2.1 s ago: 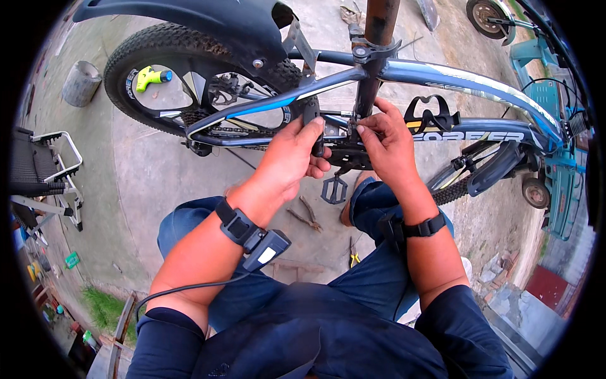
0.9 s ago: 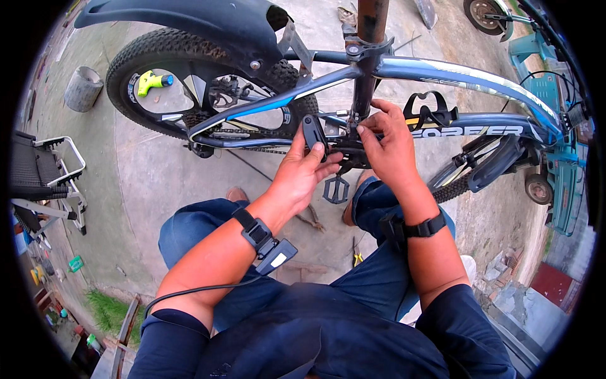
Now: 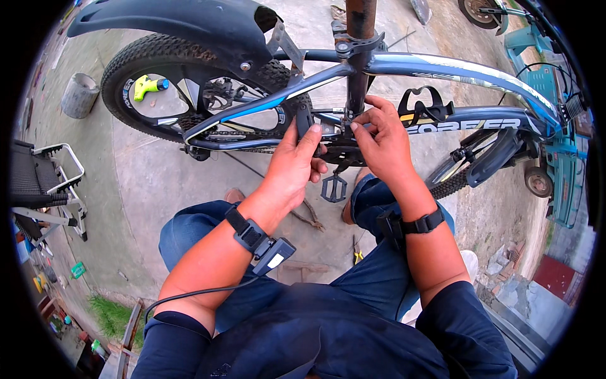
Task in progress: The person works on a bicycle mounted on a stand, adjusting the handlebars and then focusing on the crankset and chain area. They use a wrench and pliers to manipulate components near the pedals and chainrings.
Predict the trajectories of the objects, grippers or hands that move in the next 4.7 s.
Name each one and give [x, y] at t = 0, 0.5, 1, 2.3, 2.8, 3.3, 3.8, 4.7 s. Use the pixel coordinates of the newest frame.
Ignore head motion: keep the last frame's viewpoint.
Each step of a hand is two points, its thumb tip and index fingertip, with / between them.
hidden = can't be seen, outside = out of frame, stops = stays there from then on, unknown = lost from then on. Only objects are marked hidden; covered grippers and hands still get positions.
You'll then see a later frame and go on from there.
left hand: [316, 127]/[318, 129] [315, 118]/[316, 129] [322, 149]/[296, 104] [319, 144]/[309, 105] [320, 140]/[308, 101] [326, 132]/[309, 93] [327, 142]/[306, 102] [303, 110]/[314, 118]
right hand: [355, 127]/[359, 125] [349, 130]/[355, 121] [348, 129]/[357, 112] [350, 128]/[360, 126] [338, 138]/[348, 143] stops

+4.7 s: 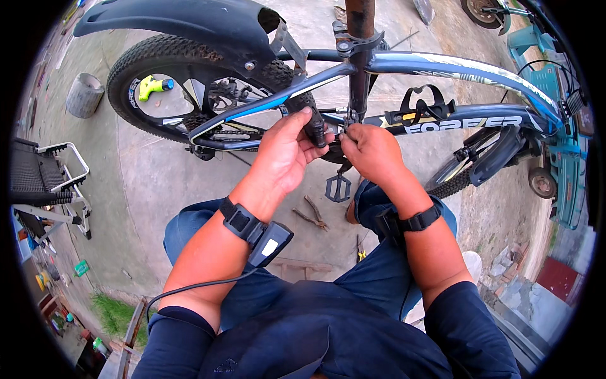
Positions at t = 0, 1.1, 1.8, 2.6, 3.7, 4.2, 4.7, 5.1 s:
left hand: [306, 109]/[317, 117] [307, 132]/[306, 116] [312, 133]/[311, 116] [314, 146]/[301, 114] [307, 110]/[309, 120] [304, 123]/[309, 129] [310, 133]/[301, 119] [310, 140]/[301, 116]

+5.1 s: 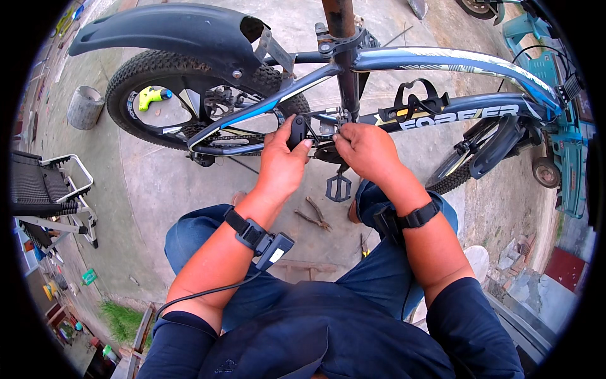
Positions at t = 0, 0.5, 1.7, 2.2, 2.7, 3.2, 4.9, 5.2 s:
black folding hex key multi-tool: [297, 132] [298, 132] [281, 142] [302, 204] stops
thin steel gear cable: hidden hidden hidden hidden hidden hidden [428, 194] [403, 211]
left hand: [306, 142]/[296, 118] [310, 137]/[298, 118] [282, 130]/[285, 135] [320, 195]/[316, 187] [333, 115]/[335, 111] [332, 109]/[336, 119] [342, 134]/[344, 153] [338, 129]/[336, 152]
right hand: [336, 137]/[347, 142] [336, 137]/[346, 142] [338, 138]/[345, 143] [338, 137]/[348, 141] [341, 140]/[341, 141] [338, 142]/[342, 145] [385, 139]/[394, 161] [329, 183]/[344, 200]

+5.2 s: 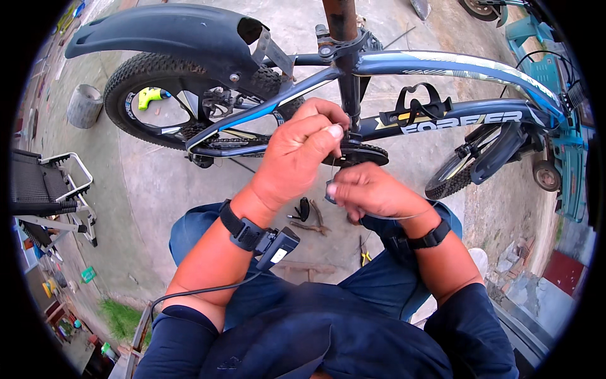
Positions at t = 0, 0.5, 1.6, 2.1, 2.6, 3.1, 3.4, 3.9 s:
thin steel gear cable: [402, 218] [364, 269] [325, 232] [340, 140] [335, 167] [351, 140] [361, 154] [366, 132]
left hand: [338, 135]/[336, 157] [335, 131]/[332, 158] [329, 127]/[321, 153] [361, 171]/[354, 180] [329, 126]/[337, 134] [338, 112]/[345, 107] [341, 112]/[348, 106] [341, 111]/[349, 104]
right hand: [329, 187]/[343, 205] [342, 160]/[342, 159] [335, 122]/[355, 96] [351, 147]/[352, 133] [339, 149]/[351, 157] [375, 120]/[375, 146] [379, 130]/[367, 146] [339, 143]/[346, 154]

